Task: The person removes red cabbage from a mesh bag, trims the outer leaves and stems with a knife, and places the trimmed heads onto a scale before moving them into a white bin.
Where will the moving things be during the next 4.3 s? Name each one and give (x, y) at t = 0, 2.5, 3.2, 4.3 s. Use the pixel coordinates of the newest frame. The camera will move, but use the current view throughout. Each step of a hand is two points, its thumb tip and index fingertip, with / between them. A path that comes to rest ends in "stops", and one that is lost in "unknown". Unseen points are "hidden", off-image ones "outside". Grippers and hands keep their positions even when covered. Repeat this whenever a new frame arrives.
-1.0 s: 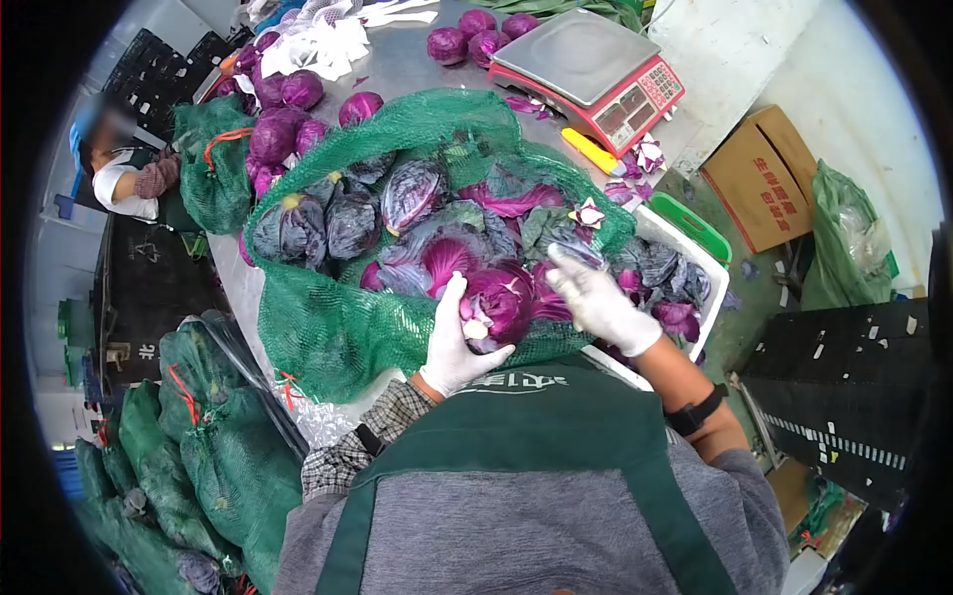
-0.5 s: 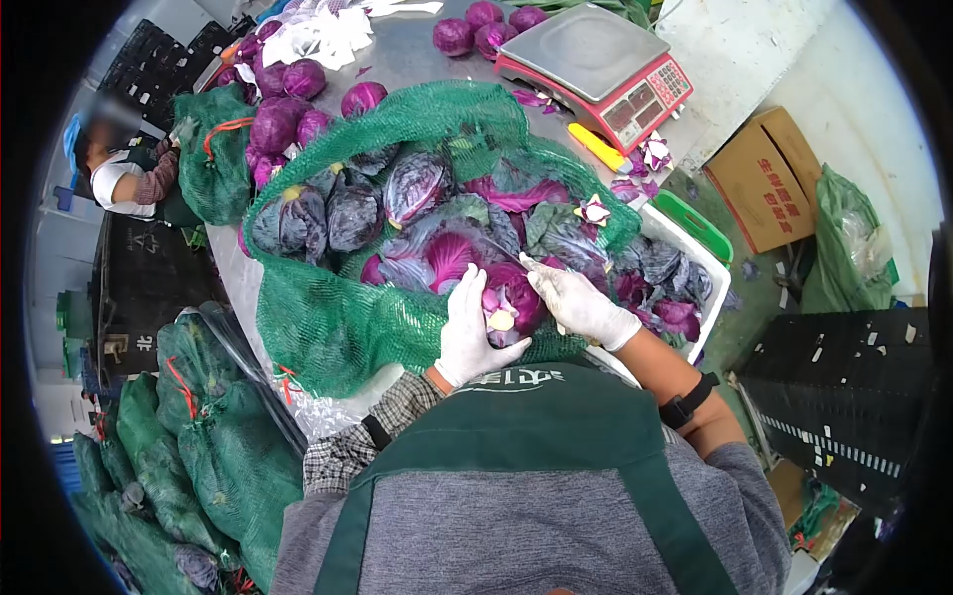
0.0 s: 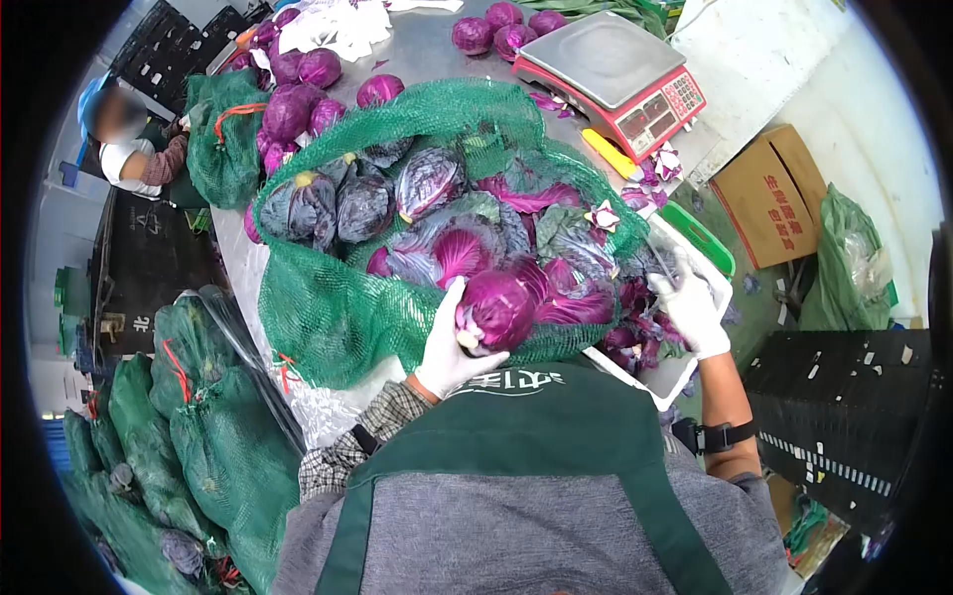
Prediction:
red cabbage head: (496, 311) (455, 248) (466, 255) (598, 83)
small metal knife: (661, 266) hidden (539, 212) (692, 296)
left hand: (503, 357)/(460, 282) (398, 248)/(448, 206) (437, 240)/(467, 208) (585, 34)/(593, 53)
right hand: (648, 273)/(662, 251) (543, 305)/(551, 238) (564, 253)/(561, 243) (688, 304)/(694, 290)

